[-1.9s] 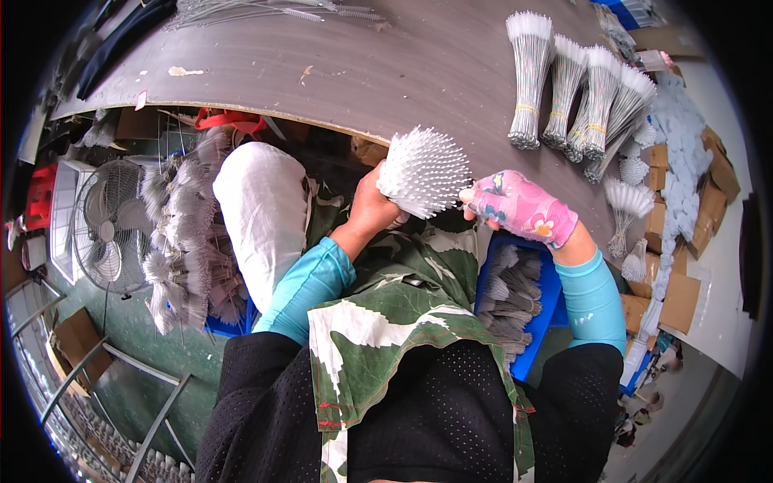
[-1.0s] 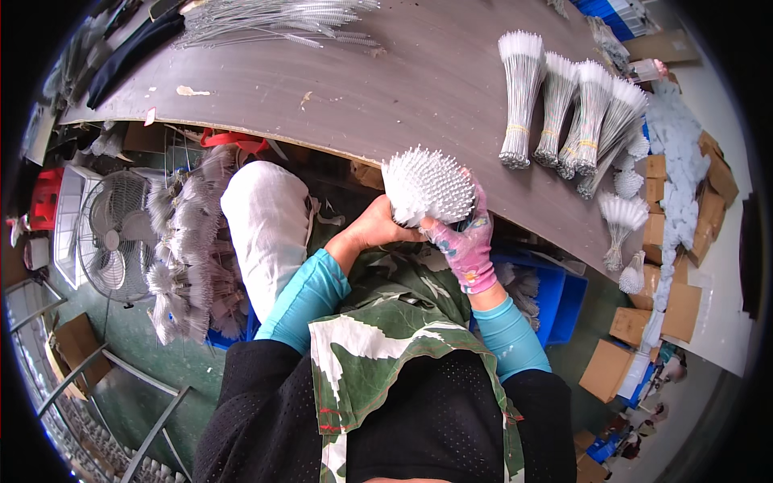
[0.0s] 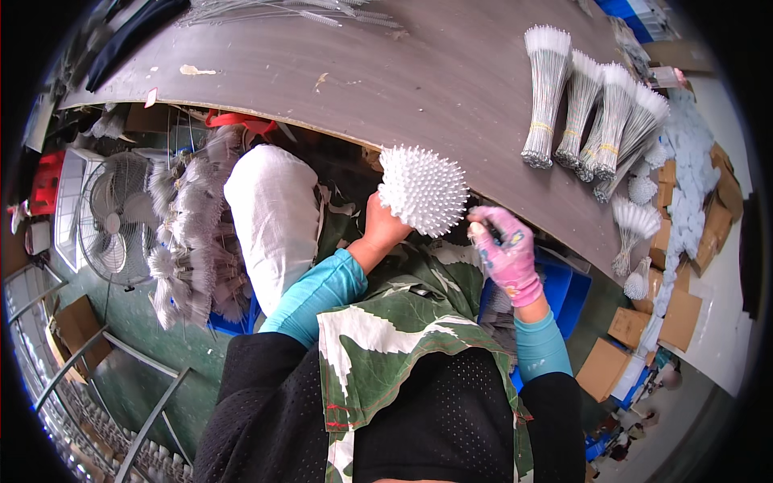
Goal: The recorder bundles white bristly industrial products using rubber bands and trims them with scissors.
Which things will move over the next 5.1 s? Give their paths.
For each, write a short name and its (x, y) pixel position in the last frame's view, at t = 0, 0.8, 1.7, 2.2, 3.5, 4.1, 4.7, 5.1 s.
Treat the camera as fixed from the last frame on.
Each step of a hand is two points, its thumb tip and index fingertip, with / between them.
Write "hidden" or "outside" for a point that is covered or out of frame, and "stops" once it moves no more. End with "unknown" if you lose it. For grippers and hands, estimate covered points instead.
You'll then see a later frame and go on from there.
large bundle of white wire brushes: (423, 191) (431, 186) (435, 177) (406, 169) (419, 189) (421, 194) (424, 190) (427, 190)
small blue-handled scissors: (493, 229) (469, 193) (596, 185) (692, 212) (477, 205) (497, 199) hidden hidden
single white wire brush: hidden hidden (553, 149) (692, 156) hidden hidden hidden hidden
left hand: (423, 205)/(419, 191) (429, 203)/(414, 179) (421, 200)/(410, 181) (408, 197)/(394, 174) (414, 189)/(414, 172) (409, 187)/(410, 171) (416, 188)/(412, 163) (422, 188)/(411, 166)
right hand: (474, 230)/(475, 215) (466, 192)/(466, 178) (612, 135)/(609, 128) (712, 186)/(704, 185) (463, 220)/(462, 167) (495, 191)/(490, 169) (450, 192)/(471, 186) (445, 185)/(470, 181)

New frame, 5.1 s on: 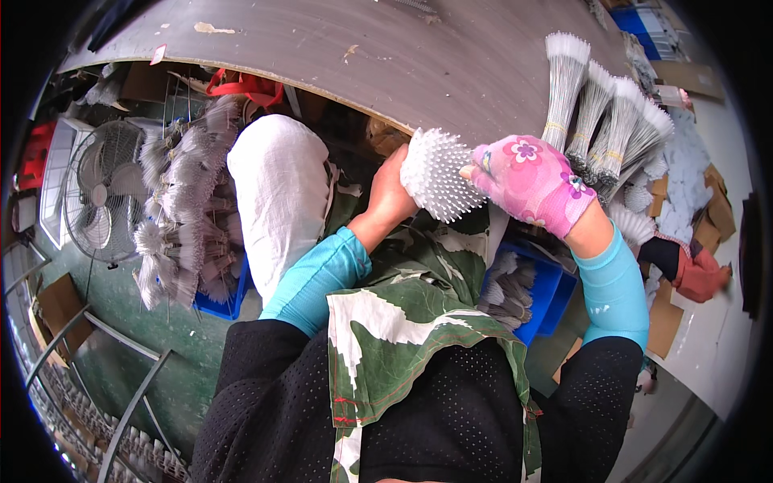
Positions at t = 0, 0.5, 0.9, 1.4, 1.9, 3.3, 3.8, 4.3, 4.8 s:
large bundle of white wire brushes: (440, 176) (440, 175) (439, 176) (443, 175) (444, 173) (449, 167) (445, 167) (435, 156) (448, 169)
small blue-handled scissors: hidden hidden hidden hidden hidden (496, 202) (495, 189) (494, 167) (593, 121)
left hand: (435, 173)/(425, 151) (435, 174)/(420, 157) (434, 175)/(419, 157) (432, 174)/(416, 157) (430, 174)/(414, 159) (448, 205)/(427, 169) stops
right hand: (469, 172)/(491, 170) (471, 191)/(490, 194) (467, 191)/(486, 188) (479, 198)/(495, 211) (466, 214)/(481, 216) (479, 203)/(481, 188) (480, 198)/(477, 191) (483, 171)/(489, 158) (579, 103)/(571, 101)

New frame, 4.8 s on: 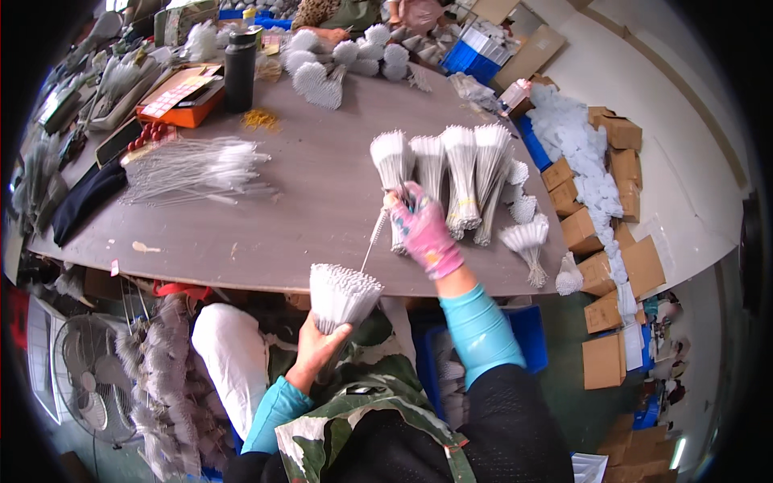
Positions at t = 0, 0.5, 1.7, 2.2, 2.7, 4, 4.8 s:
small blue-handled scissors: (407, 202) (410, 240) (401, 246) (383, 214) (374, 278) hidden (407, 306)
single white wire brush: (376, 234) (375, 240) (364, 240) (350, 245) hidden hidden hidden
left hand: (348, 325)/(333, 305) (348, 323)/(343, 305) (342, 319)/(342, 305) (330, 321)/(348, 309) (338, 322)/(352, 310) (335, 313)/(329, 296) (352, 321)/(344, 299)
right hand: (387, 198)/(384, 200) (400, 199)/(382, 206) (380, 215)/(365, 205) (359, 221)/(355, 204) (359, 282)/(350, 265) (356, 306)/(370, 271) (388, 317)/(385, 288)

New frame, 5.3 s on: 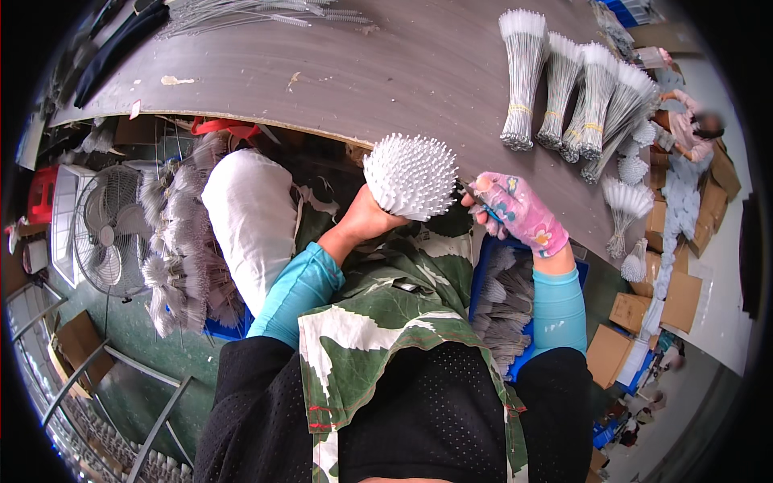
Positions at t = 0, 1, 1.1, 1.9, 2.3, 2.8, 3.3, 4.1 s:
large bundle of white wire brushes: (411, 178) (411, 176) (415, 180) (383, 173) (388, 171) (393, 179) (393, 179) (365, 153)
small blue-handled scissors: (479, 200) (565, 202) (573, 203) (446, 175) (441, 170) (604, 167) (588, 222) (537, 214)
single white wire brush: hidden hidden hidden hidden hidden (562, 157) (543, 170) (509, 132)
left hand: (412, 218)/(414, 181) (410, 219)/(414, 183) (409, 219)/(414, 185) (396, 221)/(403, 178) (397, 220)/(402, 186) (398, 227)/(401, 189) (397, 224)/(397, 187) (386, 197)/(378, 167)
right hand: (480, 180)/(471, 204) (523, 172)/(505, 181) (607, 168)/(574, 166) (436, 181)/(441, 171) (438, 180)/(444, 167) (637, 139)/(629, 134) (621, 207)/(611, 212) (562, 189)/(559, 187)

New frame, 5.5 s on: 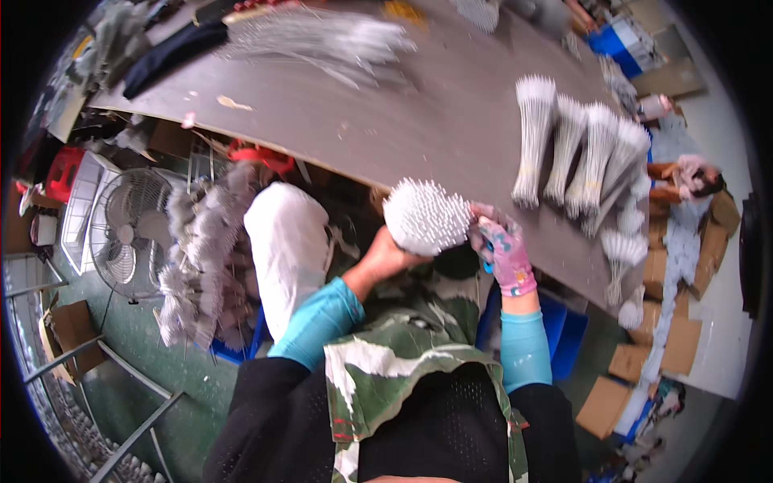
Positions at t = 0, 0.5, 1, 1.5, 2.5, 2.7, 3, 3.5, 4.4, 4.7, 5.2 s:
large bundle of white wire brushes: (426, 219) (415, 229) (421, 228) (422, 228) (422, 226) (420, 225) (419, 225) (426, 229) stops
small blue-handled scissors: (484, 251) (477, 246) (480, 246) (480, 244) (478, 258) (477, 260) (480, 245) (505, 246) (478, 257) stops
right hand: (482, 216)/(471, 204) (471, 244)/(467, 224) (484, 233)/(474, 222) (483, 235)/(476, 222) (424, 263)/(443, 234) (452, 258)/(463, 229) (483, 230)/(476, 223) (507, 223)/(482, 236) (478, 242)/(472, 266) stops

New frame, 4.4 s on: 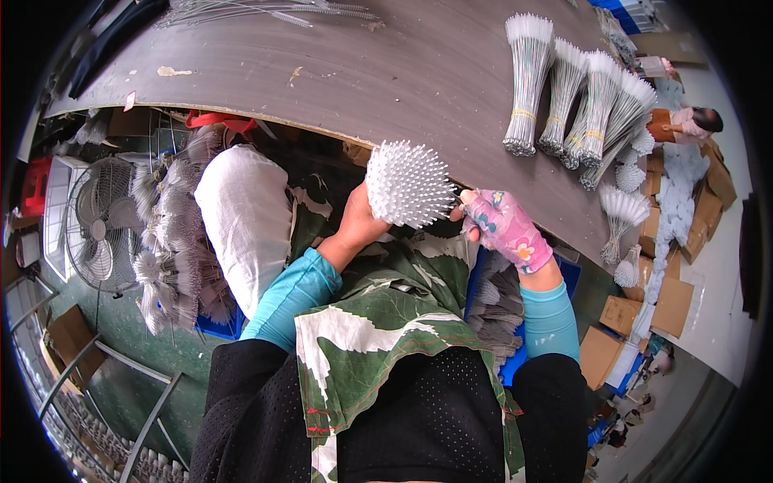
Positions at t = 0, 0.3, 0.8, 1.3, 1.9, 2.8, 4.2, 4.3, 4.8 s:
large bundle of white wire brushes: (408, 185) (409, 184) (407, 183) (407, 182) (409, 181) (405, 180) (420, 162) (411, 159) (426, 145)
small blue-handled scissors: (466, 210) (466, 209) (466, 210) (467, 211) (496, 213) (541, 153) (455, 220) (448, 212) hidden
single white wire brush: hidden hidden hidden hidden hidden (506, 132) (211, 69) (211, 69) (217, 73)
left hand: (403, 206)/(400, 178) (404, 205)/(400, 177) (404, 206)/(400, 177) (405, 205)/(400, 176) (408, 206)/(404, 176) (406, 228)/(401, 181) (426, 218)/(428, 174) (424, 214)/(424, 169) (219, 87)/(215, 69)
right hand: (465, 193)/(459, 221) (466, 193)/(459, 222) (465, 194)/(457, 221) (467, 194)/(458, 223) (483, 183)/(472, 205) (578, 108)/(570, 104) (433, 198)/(429, 147) (427, 188)/(420, 148) (475, 126)/(461, 120)

